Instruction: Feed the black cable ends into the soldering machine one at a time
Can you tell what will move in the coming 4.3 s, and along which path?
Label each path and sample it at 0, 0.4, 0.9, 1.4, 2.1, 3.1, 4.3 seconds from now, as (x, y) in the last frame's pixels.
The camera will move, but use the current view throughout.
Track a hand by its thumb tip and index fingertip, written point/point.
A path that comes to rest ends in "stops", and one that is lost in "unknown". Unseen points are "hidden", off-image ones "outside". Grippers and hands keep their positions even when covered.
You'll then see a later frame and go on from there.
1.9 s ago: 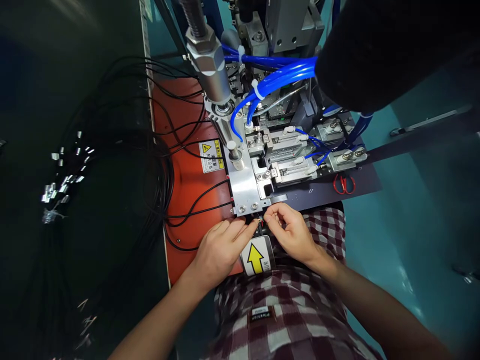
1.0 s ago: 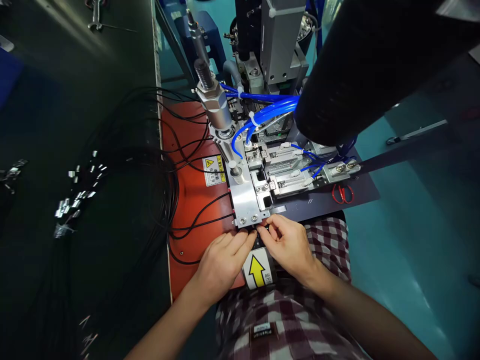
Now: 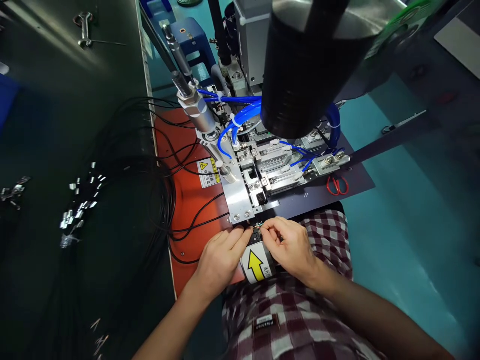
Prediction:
black cable with stripped end: (181, 261) (182, 261) (183, 258) (185, 258) (186, 259) (185, 256) (197, 224)
left hand: (242, 241)/(252, 229) (239, 238)/(251, 229) (238, 239)/(252, 229) (239, 243)/(251, 228) (243, 244)/(253, 228) (227, 267)/(222, 243) (143, 265)/(148, 261)
right hand: (265, 227)/(264, 235) (264, 219)/(264, 226) (259, 220)/(261, 226) (260, 217)/(262, 228) (261, 214)/(262, 227) (260, 217)/(261, 226) (295, 230)/(293, 234)

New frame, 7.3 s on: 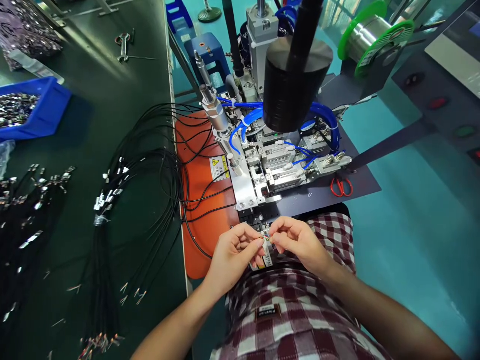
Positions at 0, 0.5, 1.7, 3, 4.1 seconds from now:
left hand: (269, 239)/(261, 243) (264, 241)/(269, 229) (259, 230)/(258, 231) (259, 229)/(257, 236) (261, 231)/(260, 232)
right hand: (270, 236)/(270, 236) (266, 239)/(269, 242) (267, 230)/(265, 230) (265, 226)/(267, 232) (262, 227)/(265, 233)

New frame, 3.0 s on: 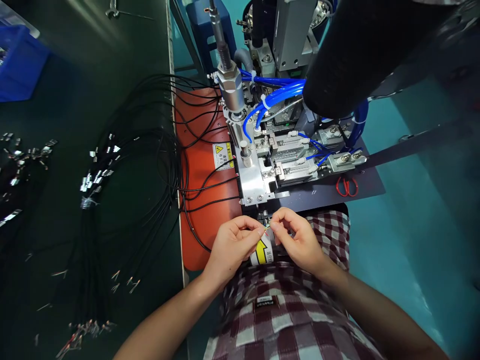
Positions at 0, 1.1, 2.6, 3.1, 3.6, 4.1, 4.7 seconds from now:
black cable with stripped end: (196, 236) (196, 235) (195, 223) stops
left hand: (266, 226)/(262, 233) (268, 229)/(266, 229) (251, 224)/(261, 213) stops
right hand: (272, 224)/(273, 230) (269, 224)/(271, 231) (269, 210)/(270, 215) stops

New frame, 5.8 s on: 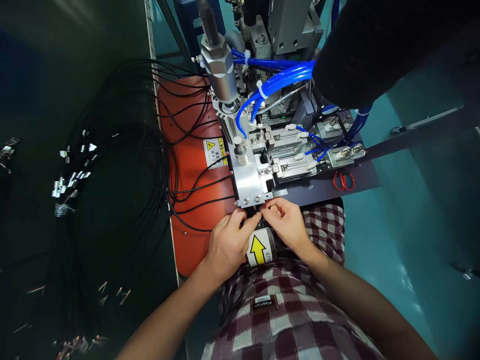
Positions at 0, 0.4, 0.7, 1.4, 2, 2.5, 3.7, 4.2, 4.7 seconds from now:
black cable with stripped end: (187, 227) (190, 226) (191, 227) (195, 226) (193, 226) (192, 232) (208, 213) stops
black cable with stripped end: hidden hidden hidden hidden hidden hidden (164, 205) (204, 217) (214, 226)
left hand: (251, 224)/(260, 214) (249, 224)/(259, 214) (249, 225)/(259, 213) (250, 227)/(256, 214) (248, 228)/(257, 214) (239, 231)/(251, 216) (174, 228)/(174, 210) (226, 247)/(239, 233) (257, 260)/(261, 247)
right hand: (261, 208)/(263, 212) (266, 210)/(267, 213) (268, 207)/(269, 214) (269, 209)/(270, 216) (265, 206)/(267, 217) (266, 204)/(268, 215) (304, 215)/(298, 220) (272, 249)/(263, 244) (299, 267)/(307, 267)

